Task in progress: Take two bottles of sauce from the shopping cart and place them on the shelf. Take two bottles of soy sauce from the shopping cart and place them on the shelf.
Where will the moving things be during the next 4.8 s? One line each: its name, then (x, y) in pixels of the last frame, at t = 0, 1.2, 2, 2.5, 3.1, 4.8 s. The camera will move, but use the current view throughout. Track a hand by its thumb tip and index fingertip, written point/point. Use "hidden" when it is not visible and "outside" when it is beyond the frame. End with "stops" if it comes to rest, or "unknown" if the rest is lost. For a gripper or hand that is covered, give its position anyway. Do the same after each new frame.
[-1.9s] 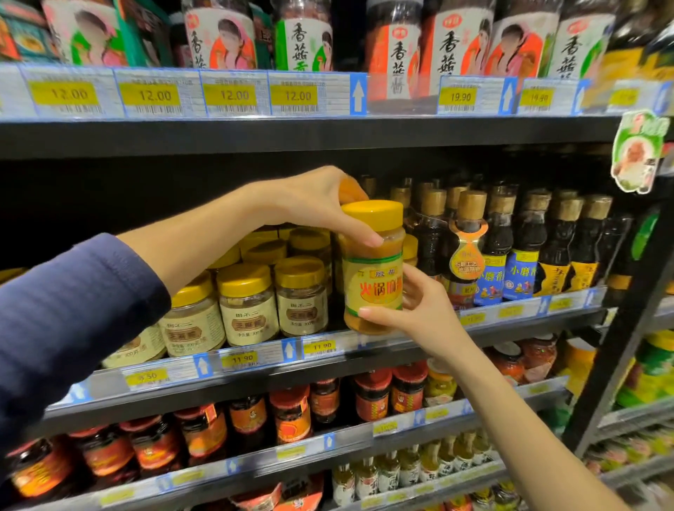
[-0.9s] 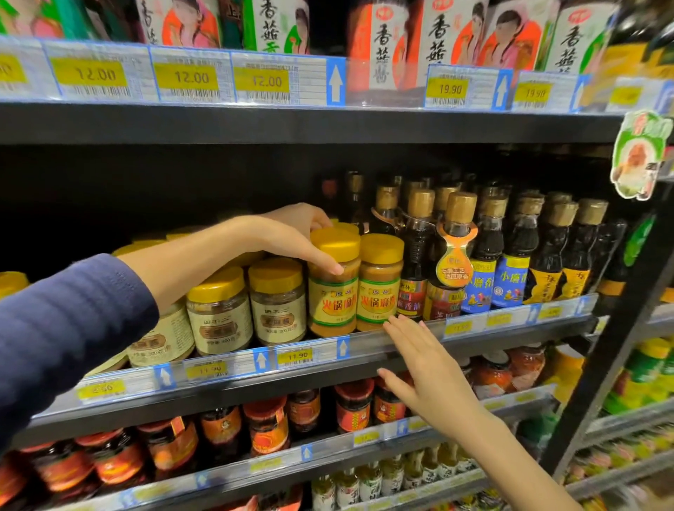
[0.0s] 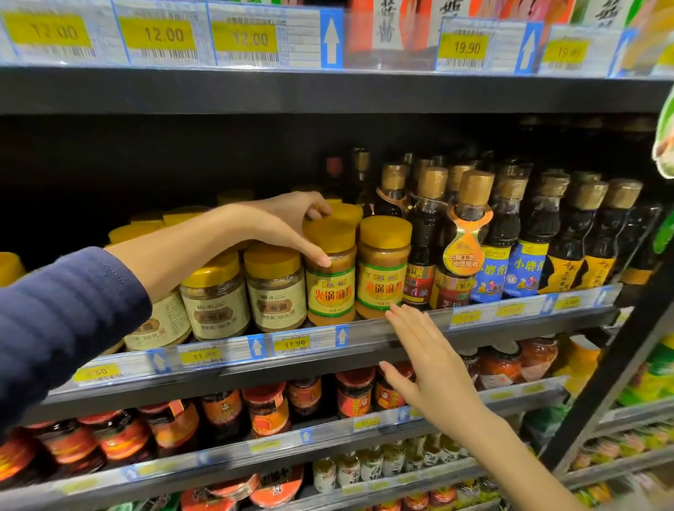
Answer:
yellow-lidded hotpot sauce jar with yellow-green label: (331, 274) (300, 294) hidden hidden hidden hidden
left hand: (333, 261)/(334, 209) outside unknown
right hand: (379, 361)/(387, 313) (263, 439)/(280, 377) outside outside unknown

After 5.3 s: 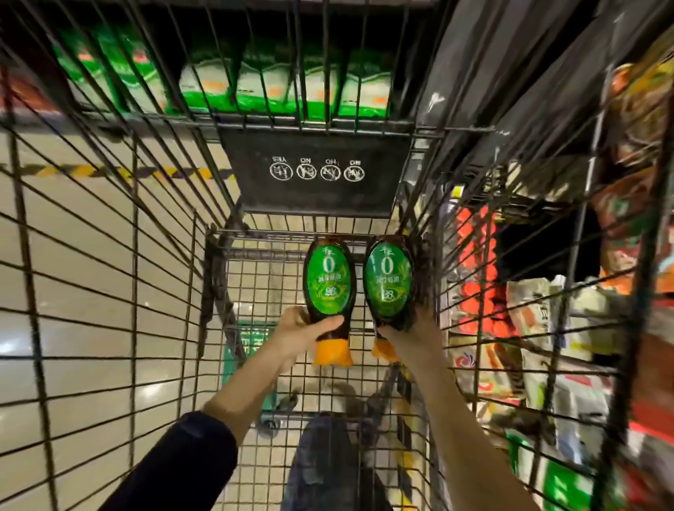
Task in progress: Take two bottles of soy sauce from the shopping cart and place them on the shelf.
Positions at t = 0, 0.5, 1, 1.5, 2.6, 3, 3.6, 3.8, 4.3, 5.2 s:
dark squeeze bottle with green label and orange cap: (330, 297) (294, 331) (266, 333) (204, 405) hidden hidden hidden hidden hidden hidden
dark squeeze bottle with green label and orange cap: (389, 293) (390, 292) (374, 296) (409, 336) hidden hidden hidden hidden hidden hidden
left hand: (346, 322)/(323, 312) (306, 374)/(279, 348) (270, 379)/(254, 341) outside/(187, 395) unknown
right hand: (381, 327)/(396, 309) (376, 319)/(397, 306) (354, 304)/(386, 300) (387, 374)/(397, 367) unknown

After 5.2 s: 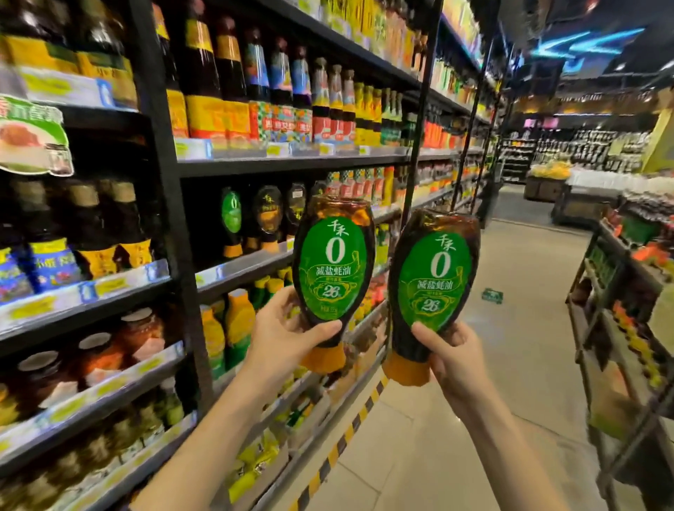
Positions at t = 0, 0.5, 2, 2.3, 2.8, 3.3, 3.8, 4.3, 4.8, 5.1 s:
dark squeeze bottle with green label and orange cap: (333, 277) (288, 224) (207, 234) (198, 238) (196, 239) (198, 239) (200, 236) (208, 230) stops
dark squeeze bottle with green label and orange cap: (431, 292) (342, 233) (276, 206) (264, 202) (250, 217) (243, 223) (237, 224) stops
left hand: (340, 326)/(321, 289) (294, 254)/(279, 232) (221, 250)/(202, 247) (219, 252)/(192, 251) (216, 252)/(187, 249) (217, 252)/(190, 250) (220, 250)/(192, 247) (227, 249)/(198, 235) (255, 242)/(220, 233) (249, 241)/(218, 239)
right hand: (416, 336)/(414, 305) (327, 259)/(331, 250) (265, 229)/(266, 216) (258, 224)/(253, 214) (249, 237)/(242, 224) (243, 242)/(237, 229) (240, 244)/(231, 233) (252, 230)/(249, 207) (243, 200)/(231, 183) (244, 198)/(229, 185)

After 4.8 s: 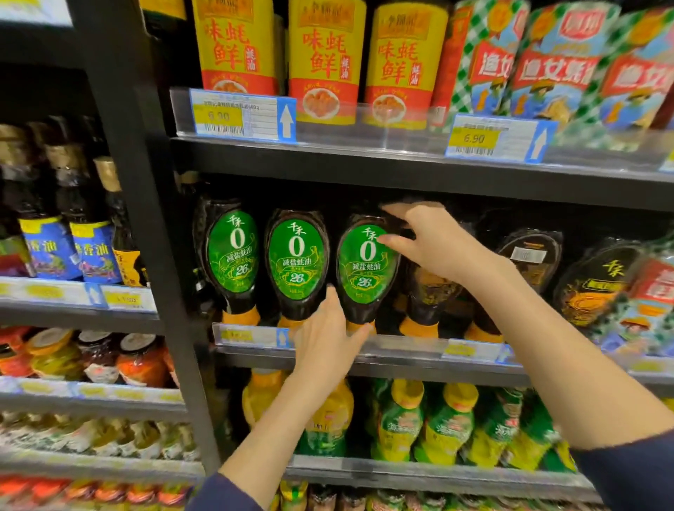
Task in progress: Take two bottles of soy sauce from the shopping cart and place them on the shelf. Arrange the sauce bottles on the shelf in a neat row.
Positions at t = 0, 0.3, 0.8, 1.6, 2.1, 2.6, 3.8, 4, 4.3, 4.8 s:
dark squeeze bottle with green label and orange cap: (296, 268) (296, 268) (296, 268) (298, 263) (298, 266) (288, 267) (152, 328) hidden hidden hidden
left hand: (373, 317)/(328, 275) (373, 307)/(327, 281) (355, 309)/(335, 287) (308, 303)/(270, 281) (311, 305)/(266, 283) (291, 311)/(270, 271) outside outside outside outside
right hand: (376, 235)/(379, 197) (383, 232)/(374, 201) (365, 237)/(363, 193) (296, 223)/(301, 195) (304, 223)/(303, 198) (319, 239)/(326, 191) outside outside outside outside

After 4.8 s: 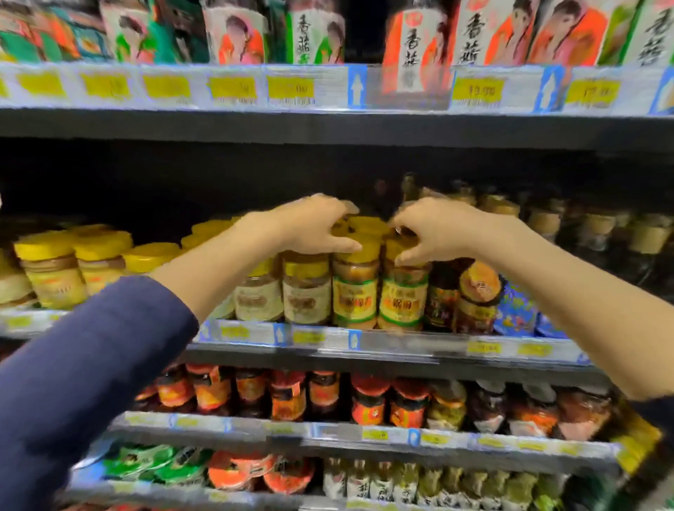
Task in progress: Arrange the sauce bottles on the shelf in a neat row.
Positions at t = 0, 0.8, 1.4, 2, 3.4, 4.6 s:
left hand: (361, 245)/(357, 204) (374, 256)/(365, 229) (376, 258)/(362, 231) (327, 241)/(326, 213) (260, 280)/(268, 243) (145, 278)/(173, 246)
right hand: (389, 260)/(388, 224) (394, 269)/(396, 242) (388, 268)/(397, 239) (337, 244)/(341, 211) (282, 271)/(308, 245) (174, 277)/(199, 236)

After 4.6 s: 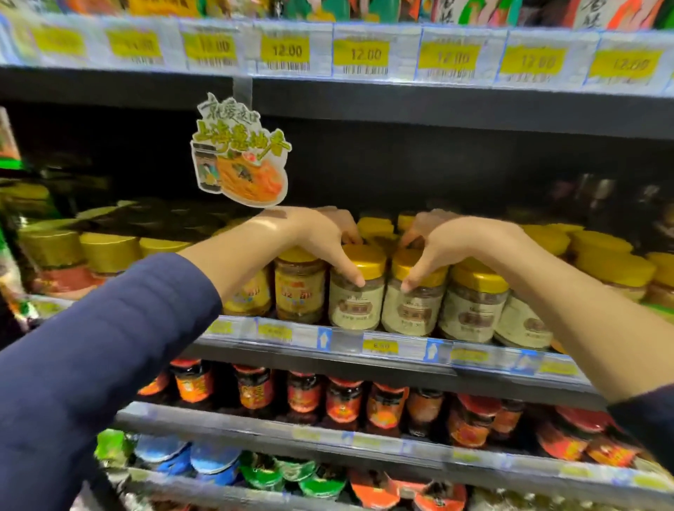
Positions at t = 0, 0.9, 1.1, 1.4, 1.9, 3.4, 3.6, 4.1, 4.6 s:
left hand: (370, 286)/(358, 247) (308, 248)/(306, 197) (263, 251)/(262, 211) (260, 259)/(255, 220) (251, 264)/(253, 220) (123, 262)/(153, 215) (118, 262)/(154, 218) (130, 263)/(157, 213) (133, 262)/(153, 213)
right hand: (397, 286)/(394, 237) (356, 269)/(363, 218) (295, 253)/(304, 210) (274, 257)/(294, 221) (276, 260)/(286, 220) (135, 258)/(182, 223) (144, 256)/(179, 219) (140, 259)/(184, 218) (139, 256)/(175, 214)

